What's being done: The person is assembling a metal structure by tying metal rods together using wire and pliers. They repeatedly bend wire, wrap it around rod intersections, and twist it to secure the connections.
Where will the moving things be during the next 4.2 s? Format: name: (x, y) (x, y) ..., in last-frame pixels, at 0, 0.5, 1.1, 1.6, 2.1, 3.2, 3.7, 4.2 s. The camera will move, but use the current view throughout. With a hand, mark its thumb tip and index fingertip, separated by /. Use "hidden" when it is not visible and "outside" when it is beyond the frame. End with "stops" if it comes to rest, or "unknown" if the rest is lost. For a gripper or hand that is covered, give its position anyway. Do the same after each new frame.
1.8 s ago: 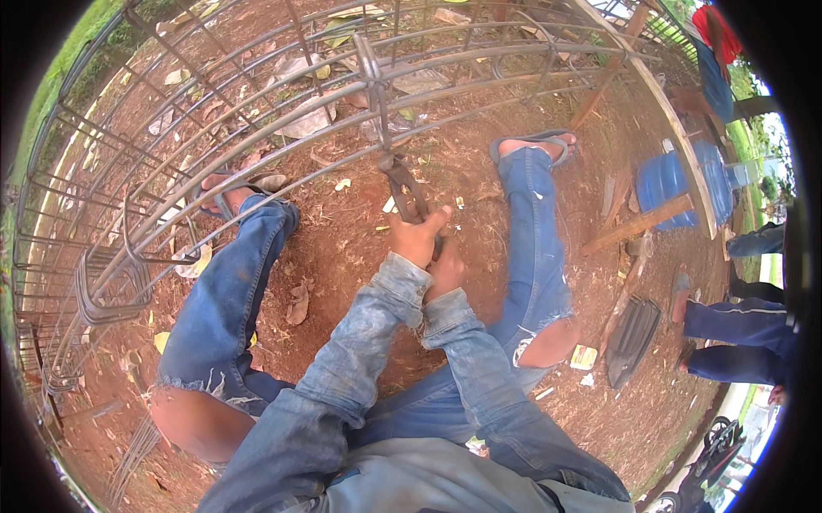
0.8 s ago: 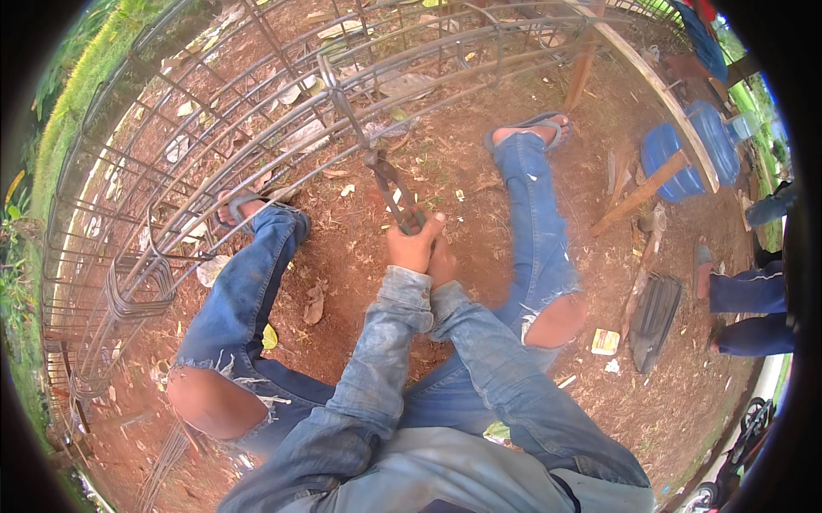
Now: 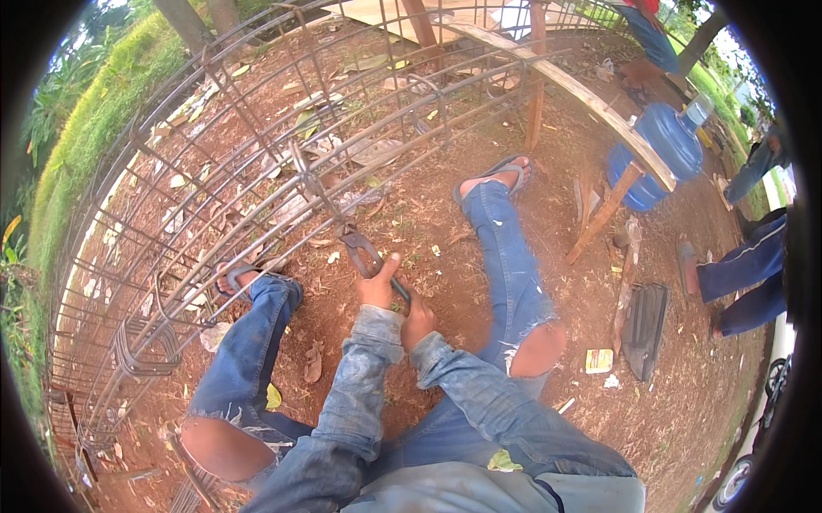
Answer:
green-handled pliers: (372, 264) (369, 266) (398, 283) (346, 374) (330, 410) (339, 391) stops
rectangular steel stirrup: (175, 303) (175, 303) (175, 303) (195, 296) (220, 281) (209, 287) (210, 279) (241, 249)
left hand: (392, 259)/(388, 263) (391, 266)/(389, 260) (363, 260)/(341, 235) (296, 371)/(307, 365) (212, 307)/(210, 311) (147, 317)/(140, 304) (203, 314)/(173, 264) (231, 292)/(201, 232)
right hand: (392, 311)/(408, 287) (383, 313)/(407, 287) (385, 327)/(378, 317) (382, 400)/(359, 388) (379, 460)/(365, 460) (226, 265)/(247, 155) unknown

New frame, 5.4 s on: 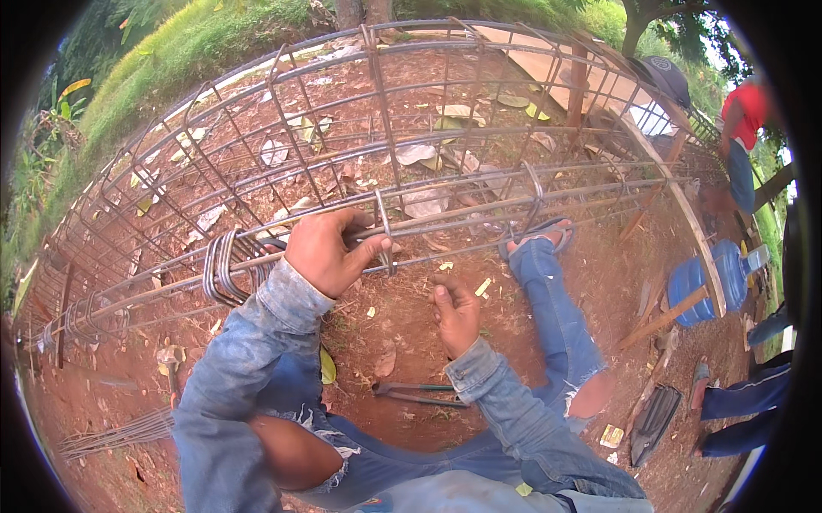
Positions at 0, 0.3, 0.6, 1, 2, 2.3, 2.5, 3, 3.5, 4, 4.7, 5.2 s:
thin tie wire: (430, 285) (407, 246) (390, 238) (391, 236) (386, 234) (386, 235) (383, 236) (390, 236) (386, 235) (386, 234) hidden hidden
left hand: (381, 248)/(362, 223) (386, 238)/(382, 210) (383, 239)/(380, 213) (384, 238)/(383, 215) (386, 237)/(389, 224) (386, 239)/(394, 227) (387, 233)/(392, 225) (372, 246)/(403, 201) (349, 234)/(380, 201) (349, 229)/(385, 203) (385, 214)/(410, 201) (385, 247)/(388, 237)
right hand: (434, 289)/(430, 282) (416, 249)/(410, 237) (397, 242)/(386, 235) (396, 242)/(387, 235) (389, 245)/(383, 239) (393, 246)/(388, 236) (390, 245)/(384, 236) (391, 243)/(383, 235) (387, 242)/(380, 236) (386, 245)/(378, 238) (391, 243)/(385, 239) (393, 248)/(388, 241)

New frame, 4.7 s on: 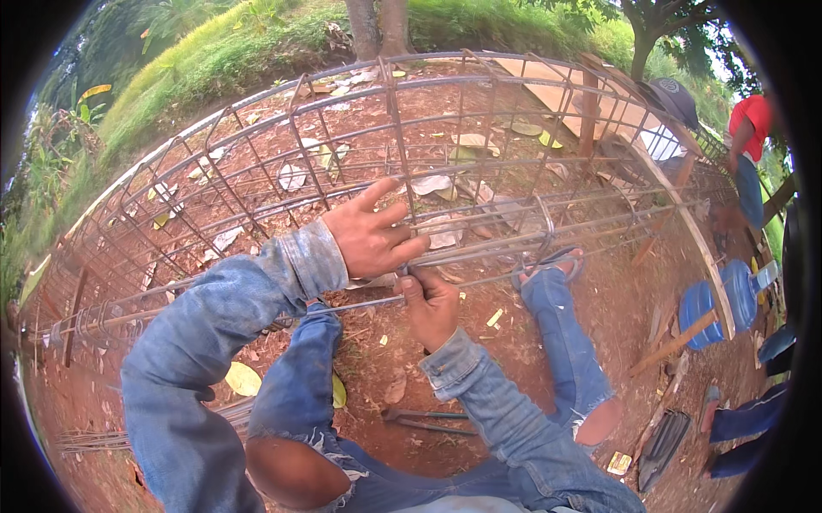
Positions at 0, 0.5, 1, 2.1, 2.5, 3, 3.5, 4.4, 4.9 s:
green-handled pliers: (425, 419) (425, 419) (425, 419) (425, 419) (425, 419) (425, 419) (425, 419) (434, 420) (495, 284)
rectangular steel stirrup: (402, 272) (400, 263) (397, 254) (402, 246) (406, 248) (405, 266) (400, 261) (405, 253) (424, 252)
thin tie wire: hidden hidden (401, 275) (408, 269) (410, 257) (423, 261) (404, 285) hidden hidden
left hand: (397, 248)/(422, 237) (397, 281)/(400, 271) (389, 280)/(388, 257) (403, 274)/(405, 258) (413, 279)/(403, 264) (403, 282)/(401, 265) (403, 270)/(399, 256) (410, 273)/(405, 261) (423, 264)/(417, 254)
right hand: (403, 276)/(397, 272) (404, 281)/(400, 274) (398, 280)/(396, 270) (423, 303)/(424, 298) (413, 258)/(425, 243) (453, 265)/(441, 249) (403, 304)/(396, 301) (460, 438)/(454, 425) (617, 305)/(592, 279)

